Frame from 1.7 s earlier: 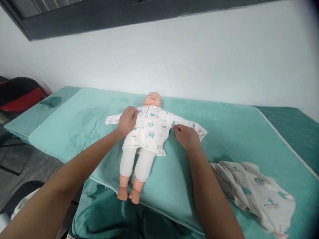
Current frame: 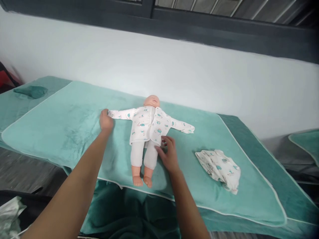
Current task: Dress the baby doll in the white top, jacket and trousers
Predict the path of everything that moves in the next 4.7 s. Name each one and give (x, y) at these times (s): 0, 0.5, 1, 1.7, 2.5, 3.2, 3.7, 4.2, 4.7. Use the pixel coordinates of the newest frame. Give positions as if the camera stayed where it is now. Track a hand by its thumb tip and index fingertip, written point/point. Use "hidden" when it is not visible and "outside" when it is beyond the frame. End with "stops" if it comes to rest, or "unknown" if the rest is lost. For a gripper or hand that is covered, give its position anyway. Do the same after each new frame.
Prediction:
baby doll: (148, 136) (148, 136) (148, 136) (148, 136) (148, 136) (147, 134) (149, 125) stops
white printed baby jacket: (150, 125) (150, 124) (149, 125) (151, 124) (150, 125) (150, 123) (153, 116) (154, 115) (151, 115)
left hand: (107, 117)/(108, 110) (111, 119)/(113, 113) (114, 120)/(115, 114) (115, 121)/(115, 114) (119, 122)/(123, 119) (138, 121)/(137, 117) (135, 114)/(134, 112) (127, 116)/(127, 113) (127, 121)/(130, 119)
right hand: (159, 144)/(163, 136) (166, 147)/(164, 146) (156, 110)/(157, 112) (156, 132)/(157, 122) (164, 126)/(162, 128) (163, 124)/(162, 120) (172, 122)/(173, 118) (185, 123)/(188, 120) unknown

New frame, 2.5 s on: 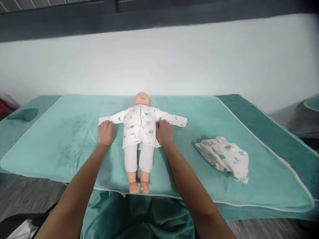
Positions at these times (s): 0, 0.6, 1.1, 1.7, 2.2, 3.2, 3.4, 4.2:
baby doll: (140, 136) (140, 136) (141, 126) stops
white printed baby jacket: (142, 125) (141, 124) (142, 115) (143, 115) (139, 115) stops
white printed baby trousers: (224, 157) (224, 157) (224, 157) (224, 157) (224, 157) (222, 133) (205, 134) (122, 157)
left hand: (111, 129)/(114, 125) (128, 125)/(127, 120) (124, 117)/(124, 116) (117, 121)/(117, 118) (118, 127)/(120, 124) (116, 131)/(117, 129) (116, 131)/(118, 128) (119, 161)/(112, 149)
right hand: (157, 123)/(156, 126) (154, 123)/(153, 118) (163, 118)/(164, 114) (178, 116)/(181, 112) unknown

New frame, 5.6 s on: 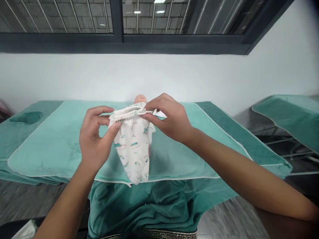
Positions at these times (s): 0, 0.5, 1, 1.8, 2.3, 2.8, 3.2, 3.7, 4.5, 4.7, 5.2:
white printed baby trousers: (134, 141) (137, 135) (133, 138) (144, 136) (138, 141) (138, 143) (140, 142) (143, 154) (148, 147) (147, 142) (145, 139)
left hand: (121, 122)/(113, 128) (121, 123)/(115, 124) (111, 110)/(113, 117) (147, 127)/(145, 129) (137, 122)/(136, 115) (139, 130)/(141, 127) (139, 128)/(139, 125) (147, 145)/(146, 144) (150, 139)/(150, 138) (144, 129)/(145, 129) (145, 130)/(143, 128)
right hand: (142, 115)/(144, 115) (152, 104)/(155, 108) (145, 129)/(152, 128) (149, 115)/(147, 115) (145, 140)/(142, 140) (145, 127)/(141, 132) (144, 135)/(143, 140) (150, 144)/(148, 144) (157, 136)/(154, 132) (158, 134)/(155, 130) (155, 132)/(154, 126)

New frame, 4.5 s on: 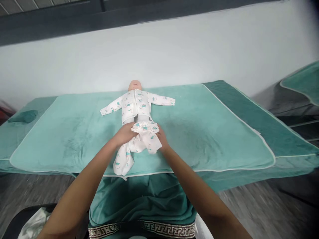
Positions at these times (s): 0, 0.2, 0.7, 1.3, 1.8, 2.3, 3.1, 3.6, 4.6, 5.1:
white printed baby trousers: (139, 142) (139, 137) (135, 134) (135, 127) (134, 126) (133, 131) (136, 128) (134, 132) (133, 145) (132, 140)
left hand: (141, 133)/(142, 132) (136, 122)/(138, 122) (134, 124)/(134, 121) (133, 114)/(132, 115) (132, 112)/(131, 114) (132, 119)/(132, 122) (133, 117)/(134, 116) (125, 120)/(128, 122) (127, 145)/(126, 146) (122, 138)/(123, 137)
right hand: (150, 129)/(148, 124) (152, 126)/(149, 122) (147, 125)/(147, 118) (132, 113)/(135, 115) (136, 113)/(136, 113) (132, 121)/(130, 122) (133, 114)/(128, 117) (130, 126)/(128, 124) (131, 138)/(130, 136) (128, 134)/(129, 132)

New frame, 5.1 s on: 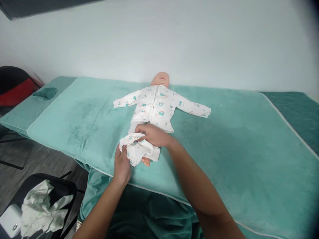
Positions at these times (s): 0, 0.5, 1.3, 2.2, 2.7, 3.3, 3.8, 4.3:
white printed baby trousers: (138, 148) (136, 148) (135, 151) (135, 146) (136, 142) (133, 143) (133, 142) (136, 139)
right hand: (135, 140)/(137, 138) (135, 145)/(136, 137) (134, 144)/(137, 142) (136, 146)/(135, 143) (140, 132)/(143, 131) (136, 143)/(131, 135) (138, 135)/(135, 133) (138, 135)/(132, 131)

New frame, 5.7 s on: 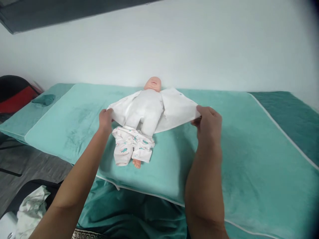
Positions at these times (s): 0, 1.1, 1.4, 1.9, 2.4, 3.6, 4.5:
white printed baby jacket: (159, 109) (156, 109) (153, 111) (142, 112) stops
white printed baby trousers: (133, 145) (133, 145) (133, 145) (132, 149) (133, 144) (136, 141) (141, 135)
left hand: (113, 111)/(111, 113) (129, 96)/(130, 94) (119, 105)/(119, 102) (121, 142)/(123, 140) (120, 131)/(119, 131) (124, 124)/(122, 125) (134, 118)/(135, 115)
right hand: (193, 109)/(193, 114) (158, 118)/(158, 111) (158, 122)/(158, 123) (146, 147)/(150, 146) (149, 141)/(150, 142) (158, 131)/(158, 129) (158, 116)/(160, 120)

